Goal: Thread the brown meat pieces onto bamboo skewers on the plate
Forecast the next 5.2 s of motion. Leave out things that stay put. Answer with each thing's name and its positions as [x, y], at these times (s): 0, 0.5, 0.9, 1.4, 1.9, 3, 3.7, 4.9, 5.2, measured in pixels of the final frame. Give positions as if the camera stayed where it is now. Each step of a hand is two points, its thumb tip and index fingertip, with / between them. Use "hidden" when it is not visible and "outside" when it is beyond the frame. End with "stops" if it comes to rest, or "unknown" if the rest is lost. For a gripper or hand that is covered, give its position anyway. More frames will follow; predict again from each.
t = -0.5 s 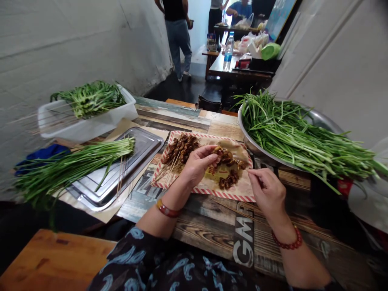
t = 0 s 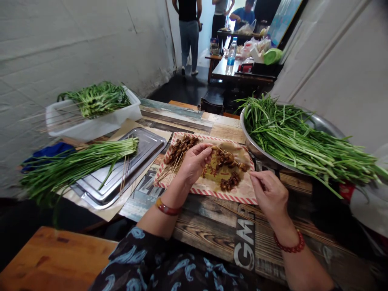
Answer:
bamboo skewer loaded with meat: [244, 168] [243, 169] [242, 169] [242, 169] [242, 169] [241, 169] [238, 170] [241, 174] [239, 174]
brown meat piece: [213, 150] [210, 148] [210, 148] [210, 148] [212, 148] [215, 151] [215, 154] [230, 164] [231, 166]
left hand: [213, 150]/[212, 147] [211, 148]/[211, 146] [210, 147]/[209, 143] [210, 148]/[210, 143] [212, 148]/[212, 144] [215, 151]/[217, 148] [216, 152]/[214, 153] [235, 167]/[234, 166] [238, 170]/[237, 169]
right hand: [253, 177]/[248, 175] [251, 179]/[247, 176] [251, 180]/[247, 176] [251, 180]/[247, 176] [251, 180]/[247, 176] [249, 179]/[245, 177] [247, 179]/[243, 179] stops

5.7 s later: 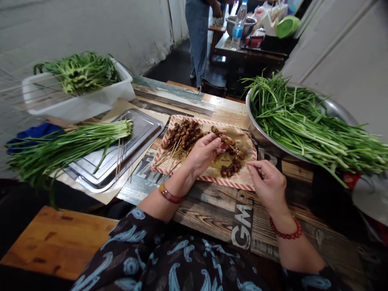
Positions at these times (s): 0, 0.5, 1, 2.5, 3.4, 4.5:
bamboo skewer loaded with meat: [240, 155] [239, 158] [241, 157] [241, 157] [248, 157] [248, 155]
left hand: [224, 139]/[226, 134] [227, 144]/[226, 142] [215, 133]/[216, 130] [218, 136]/[219, 134] [231, 146]/[232, 144] [224, 139]/[226, 136]

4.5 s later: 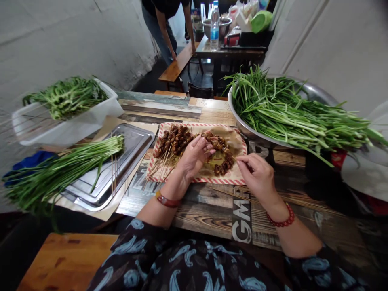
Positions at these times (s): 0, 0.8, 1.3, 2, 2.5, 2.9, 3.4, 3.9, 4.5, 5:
bamboo skewer loaded with meat: [229, 153] [231, 158] [230, 156] [242, 148] [198, 154] [183, 154] [180, 147] stops
brown meat piece: [207, 139] [214, 147] [207, 142] [219, 131] hidden hidden hidden hidden hidden hidden
left hand: [209, 140]/[213, 137] [226, 156]/[228, 149] [215, 146]/[219, 142] [183, 129]/[190, 127] [126, 169]/[147, 160] [117, 179]/[142, 167] [119, 186]/[142, 172] [161, 180]/[174, 169] [174, 185]/[183, 174] [179, 191]/[188, 181]
right hand: [240, 161]/[235, 162] [238, 163]/[236, 164] [238, 164]/[236, 164] [245, 159]/[245, 155] [199, 169]/[199, 163] [173, 167]/[174, 155] [179, 162]/[173, 158] [263, 191]/[256, 189] [241, 195]/[242, 198] [246, 198]/[247, 201]

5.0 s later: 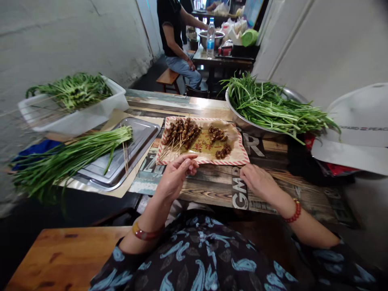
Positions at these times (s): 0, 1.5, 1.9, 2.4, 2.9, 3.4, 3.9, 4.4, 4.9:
thin bamboo skewer: [251, 175] [258, 145] [258, 145] [255, 143] [251, 143] [250, 147] [249, 147] stops
brown meat chunk: hidden [217, 152] [222, 146] [222, 129] [222, 131] [225, 132] [223, 132] stops
left hand: [192, 160]/[197, 157] [217, 151]/[216, 149] [221, 151]/[221, 152] [224, 126]/[222, 129] [223, 132]/[224, 131] [224, 132]/[225, 130] [223, 132]/[223, 128] [220, 130]/[215, 131] [221, 131]/[215, 132]
right hand: [242, 175]/[243, 178] [241, 138]/[234, 134] [240, 138]/[233, 134] [240, 138]/[233, 134] [239, 141]/[230, 136] [237, 141]/[228, 136] stops

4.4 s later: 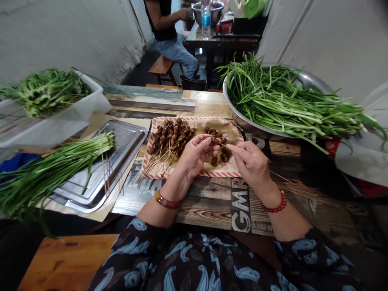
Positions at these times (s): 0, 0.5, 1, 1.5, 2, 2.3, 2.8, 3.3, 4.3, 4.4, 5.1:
thin bamboo skewer: [250, 159] [250, 159] [250, 160] [248, 163] [246, 159] [246, 160] [245, 160] [245, 160] [245, 160] [243, 153] [243, 151]
brown meat chunk: [215, 141] [217, 141] [220, 144] [222, 148] [222, 143] [223, 146] [223, 148] [224, 149] [225, 147] [223, 142] [229, 142]
left hand: [214, 139]/[210, 138] [216, 140]/[210, 140] [219, 143]/[212, 141] [223, 147]/[216, 144] [222, 146]/[223, 137] [221, 146]/[224, 141] [224, 149]/[227, 144] [224, 148]/[226, 144] [225, 148]/[227, 140] [219, 143]/[220, 134] [218, 160]/[213, 158]
right hand: [236, 153]/[225, 146] [235, 153]/[224, 147] [235, 153]/[225, 147] [233, 153]/[230, 154] [235, 150]/[235, 153] [234, 152]/[234, 154] [234, 153]/[235, 155] [232, 152]/[234, 152] [234, 151]/[232, 154] [237, 149]/[235, 153] [240, 147]/[237, 150]

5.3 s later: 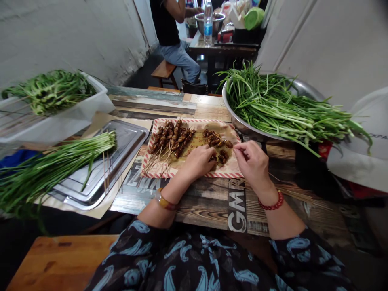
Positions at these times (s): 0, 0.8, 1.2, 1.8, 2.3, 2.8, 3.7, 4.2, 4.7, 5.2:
thin bamboo skewer: [241, 152] [237, 155] [237, 155] [238, 156] [239, 157] [237, 157] [235, 159] [235, 155] [232, 157] [232, 158]
brown meat chunk: [227, 144] [223, 146] [222, 146] [222, 146] [222, 146] [220, 146] [220, 147] [215, 140] [213, 141] [218, 147]
small brown meat piece: [215, 157] [205, 139] [201, 139] [202, 139] [206, 139] [209, 142] [213, 143] [208, 137] [203, 139] [210, 144]
left hand: [215, 161]/[215, 158] [207, 139]/[209, 133] [202, 135]/[199, 136] [204, 137]/[200, 137] [207, 139]/[203, 137] [211, 142]/[208, 140] [214, 144]/[211, 141] [212, 141]/[210, 139] [212, 143]/[210, 144] [220, 149]/[219, 150]
right hand: [237, 149]/[234, 152] [233, 152]/[229, 155] [232, 153]/[229, 155] [232, 154]/[229, 155] [233, 154]/[229, 154] [230, 153]/[227, 155] [229, 154]/[227, 155] [232, 152]/[228, 154] [230, 154]/[226, 155] [229, 154]/[225, 157]

